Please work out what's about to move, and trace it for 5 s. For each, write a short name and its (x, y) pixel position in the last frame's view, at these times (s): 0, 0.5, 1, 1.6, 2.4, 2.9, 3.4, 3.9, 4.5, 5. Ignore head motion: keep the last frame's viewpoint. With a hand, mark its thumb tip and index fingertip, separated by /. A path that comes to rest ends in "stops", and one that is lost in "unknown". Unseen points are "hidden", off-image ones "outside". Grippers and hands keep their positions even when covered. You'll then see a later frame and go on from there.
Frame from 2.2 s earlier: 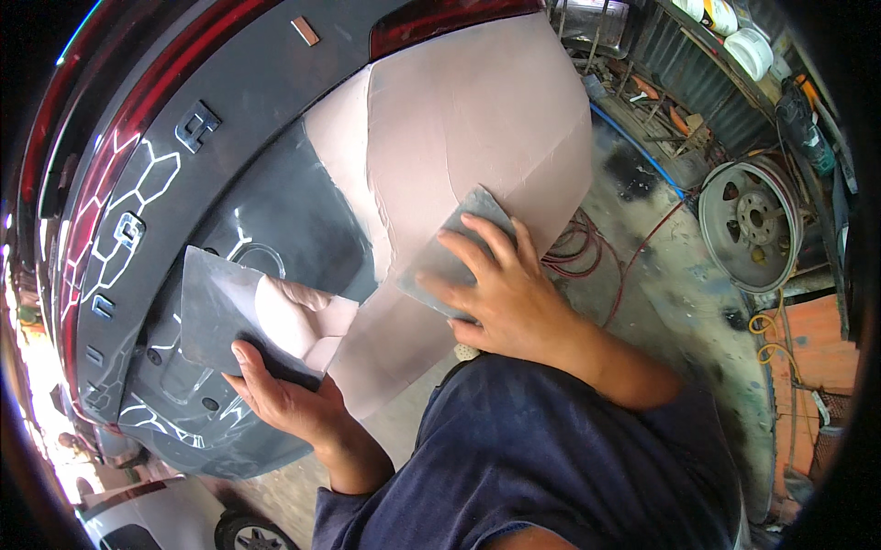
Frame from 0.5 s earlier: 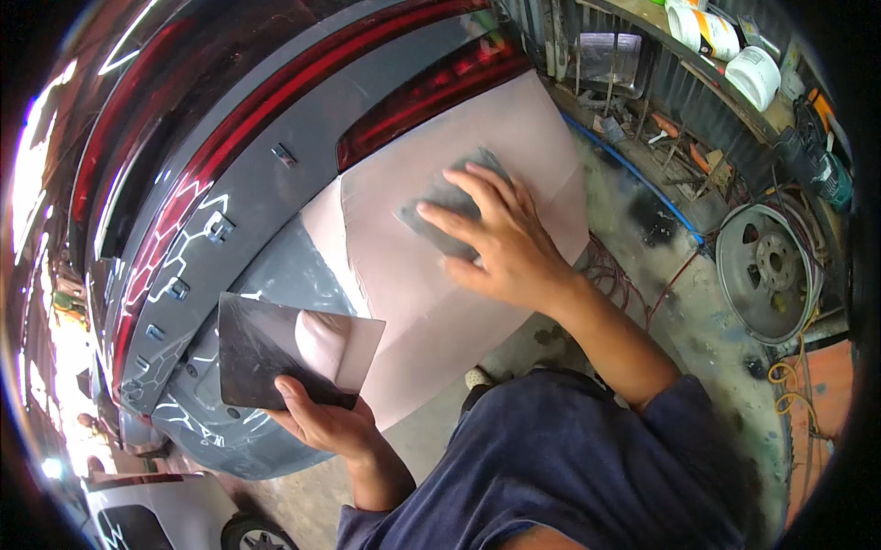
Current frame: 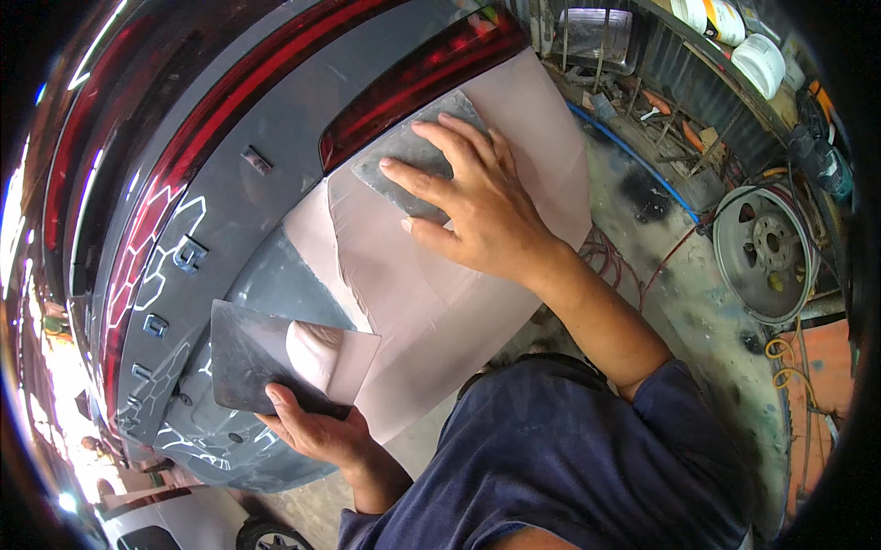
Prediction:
large metal putty plate: (286, 360) (293, 348) (311, 348) (450, 309) (330, 349) (319, 369) (324, 359) (368, 334) (483, 301) (377, 311)
small gray putty spreader: (420, 161) (431, 195) (487, 291) (532, 363) (523, 238) (463, 134) (464, 146) (528, 248) (577, 299) (545, 269)
left hand: (262, 392)/(250, 373) (301, 377)/(257, 373) (350, 370)/(291, 372) (438, 323)/(429, 300) (322, 401)/(278, 369) (304, 401)/(267, 386) (307, 391)/(280, 373) (345, 360)/(321, 338) (462, 306)/(443, 283) (379, 348)/(332, 322)
right hand: (417, 223)/(395, 171) (432, 255)/(402, 209) (485, 349)/(461, 312) (549, 428)/(516, 377) (520, 295)/(496, 250) (454, 190)/(436, 139) (459, 199)/(433, 153) (523, 304)/(506, 264) (584, 350)/(560, 303) (548, 333)/(524, 293)

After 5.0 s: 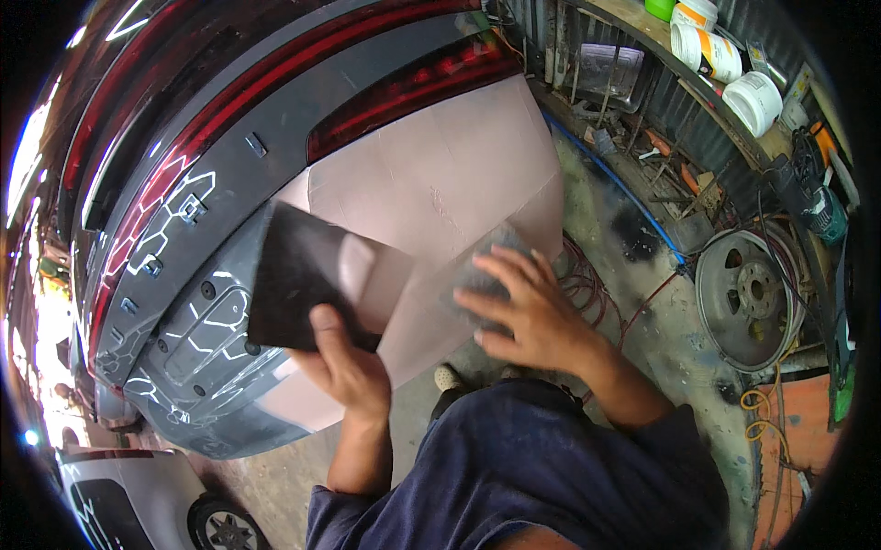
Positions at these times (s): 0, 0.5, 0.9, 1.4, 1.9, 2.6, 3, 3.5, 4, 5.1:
large metal putty plate: (325, 280) (324, 310) (367, 319) (450, 334) (419, 363) (399, 396) (354, 358) (293, 309) (269, 284) (307, 259)
small gray putty spreader: (489, 275) (485, 254) (544, 291) (513, 388) (469, 394) (509, 390) (468, 372) (504, 194) (465, 133) (496, 198)
left hand: (318, 309)/(289, 285) (305, 332)/(288, 307) (344, 340)/(338, 313) (438, 337)/(444, 319) (409, 377)/(423, 362) (372, 396)/(380, 372) (352, 389)/(345, 355) (265, 330)/(242, 315) (243, 296)/(230, 291) (277, 263)/(262, 264)
right hand: (487, 336)/(465, 294) (472, 302)/(455, 263) (556, 319)/(537, 271) (513, 402)/(497, 383) (480, 424)/(446, 409) (525, 407)/(489, 396) (462, 408)/(432, 397) (522, 216)/(484, 195) (476, 161)/(443, 135) (503, 225)/(467, 207)

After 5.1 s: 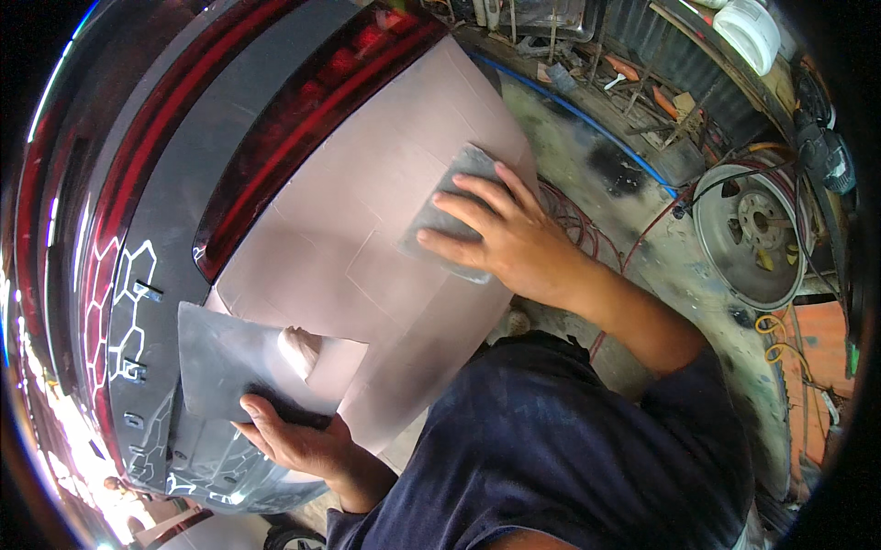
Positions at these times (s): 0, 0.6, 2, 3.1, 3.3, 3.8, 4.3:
large metal putty plate: (264, 366) (429, 280) (61, 311) (49, 348) (53, 345) (54, 318) (457, 357)
small gray putty spreader: (461, 214) (549, 309) (565, 165) (412, 112) (445, 142) (525, 229) (581, 426)
left hand: (234, 401)/(224, 381) (404, 297)/(402, 275) (87, 326)/(50, 328) (50, 369)/(46, 336) (50, 365)/(46, 334) (83, 324)/(46, 323) (447, 380)/(439, 348)
right hand: (478, 246)/(427, 238) (533, 368)/(527, 335) (648, 148)/(558, 124) (413, 182)/(392, 133) (450, 208)/(425, 164) (525, 286)/(507, 249) (601, 483)/(572, 462)

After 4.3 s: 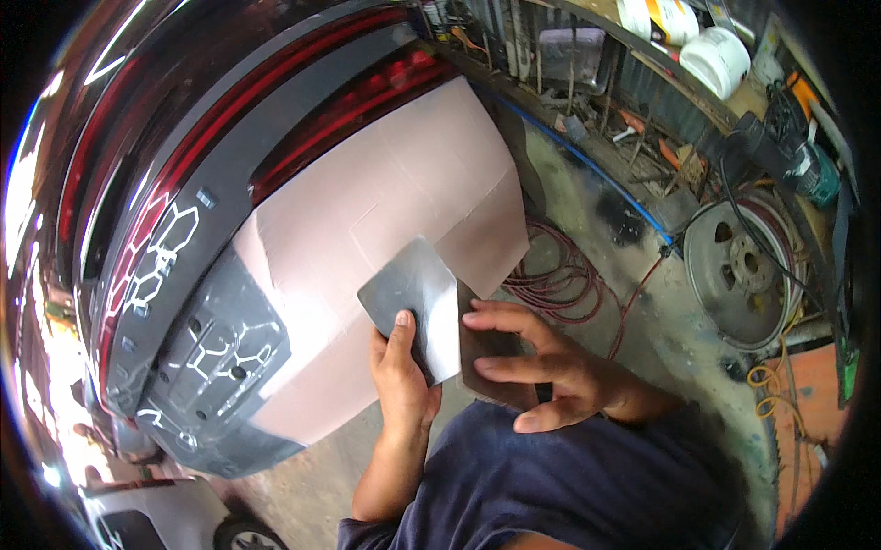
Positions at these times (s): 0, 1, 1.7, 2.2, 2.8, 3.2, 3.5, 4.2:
large metal putty plate: (416, 302) (261, 258) (118, 131) (119, 140) (112, 164) (128, 141) (444, 165) (445, 118)
small gray putty spreader: (493, 349) (525, 286) (456, 109) (446, 107) (484, 160) (519, 205) (536, 148) (509, 156)
left hand: (403, 314)/(405, 296) (228, 300)/(212, 274) (144, 145)/(108, 132) (155, 145)/(104, 139) (135, 161)/(99, 156) (136, 151)/(110, 152) (415, 162)/(407, 163) (447, 144)/(431, 125)
right hand: (517, 429)/(477, 372) (533, 340)/(514, 296) (455, 157)/(442, 122) (445, 153)/(433, 118) (492, 207)/(471, 173) (524, 248)/(505, 214) (575, 206)/(535, 150) (519, 209)/(493, 167)

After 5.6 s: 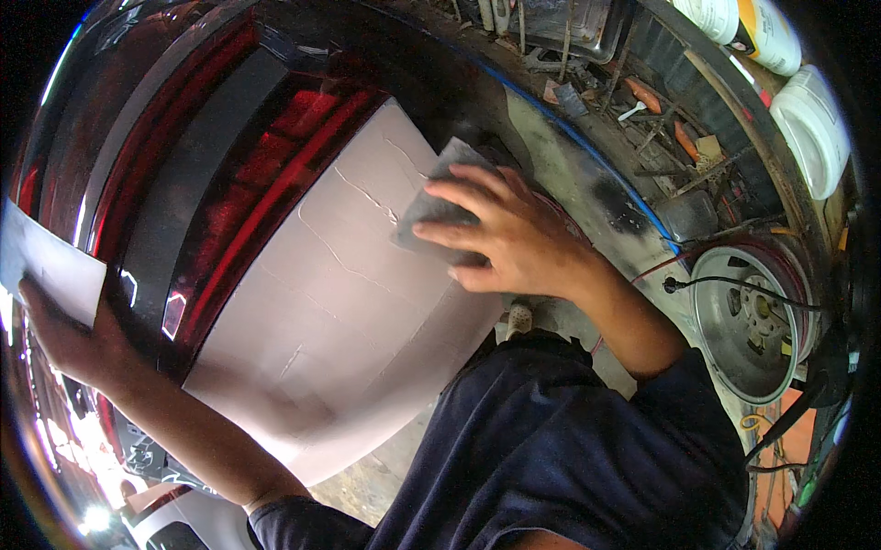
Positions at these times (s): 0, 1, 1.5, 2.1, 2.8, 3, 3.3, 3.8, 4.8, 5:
large metal putty plate: (52, 267) (439, 260) (448, 248) (54, 219) (53, 245) (54, 246) (55, 245) stops
small gray putty spreader: (446, 203) (536, 342) (565, 224) (474, 194) (412, 126) (410, 128) (439, 137) (439, 134) (423, 128) (414, 124)
left hand: (57, 282)/(34, 276) (421, 265)/(426, 243) (430, 283)/(423, 243) (34, 265)/(30, 249) (69, 263)/(28, 259) (72, 259)/(28, 258) stops
right hand: (461, 270)/(426, 233) (528, 375)/(519, 363) (575, 255)/(536, 231) (489, 225)/(450, 203) (428, 156)/(385, 146) (425, 157)/(383, 148) (456, 165)/(413, 154) (452, 157)/(412, 151) (443, 162)/(398, 151) (432, 161)/(386, 148)

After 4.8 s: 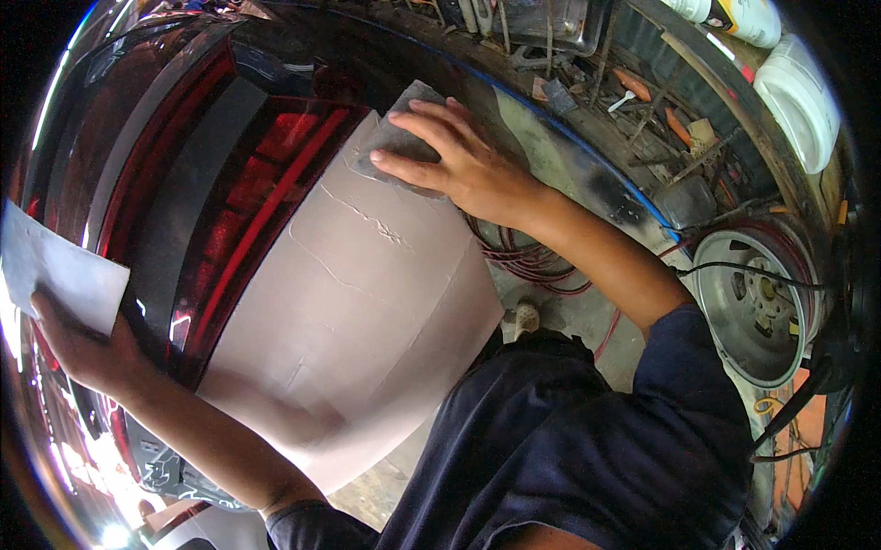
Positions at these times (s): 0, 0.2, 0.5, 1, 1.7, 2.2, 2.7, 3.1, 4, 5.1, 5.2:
large metal putty plate: (65, 272) (66, 272) (66, 273) (70, 271) (353, 208) (345, 239) (62, 212) (69, 206) (67, 224) (72, 234) (74, 234)
small gray putty spreader: (403, 140) (394, 137) (386, 142) (454, 216) (548, 270) (542, 180) (473, 237) (493, 265) (446, 199) (400, 185) (419, 202)
left hand: (87, 286)/(38, 289) (85, 287)/(37, 289) (83, 287)/(37, 290) (82, 285)/(43, 283) (286, 207)/(302, 184) (321, 244)/(326, 210) (58, 245)/(38, 234) (84, 253)/(41, 232) (78, 264)/(35, 246) stops
right hand: (426, 171)/(380, 165) (414, 172)/(368, 164) (408, 174)/(362, 168) (469, 241)/(428, 236) (521, 317)/(507, 302) (538, 212)/(492, 190) (491, 257)/(450, 252) (501, 287)/(469, 282) (458, 240)/(419, 233) (425, 210)/(374, 213) (439, 235)/(393, 234)

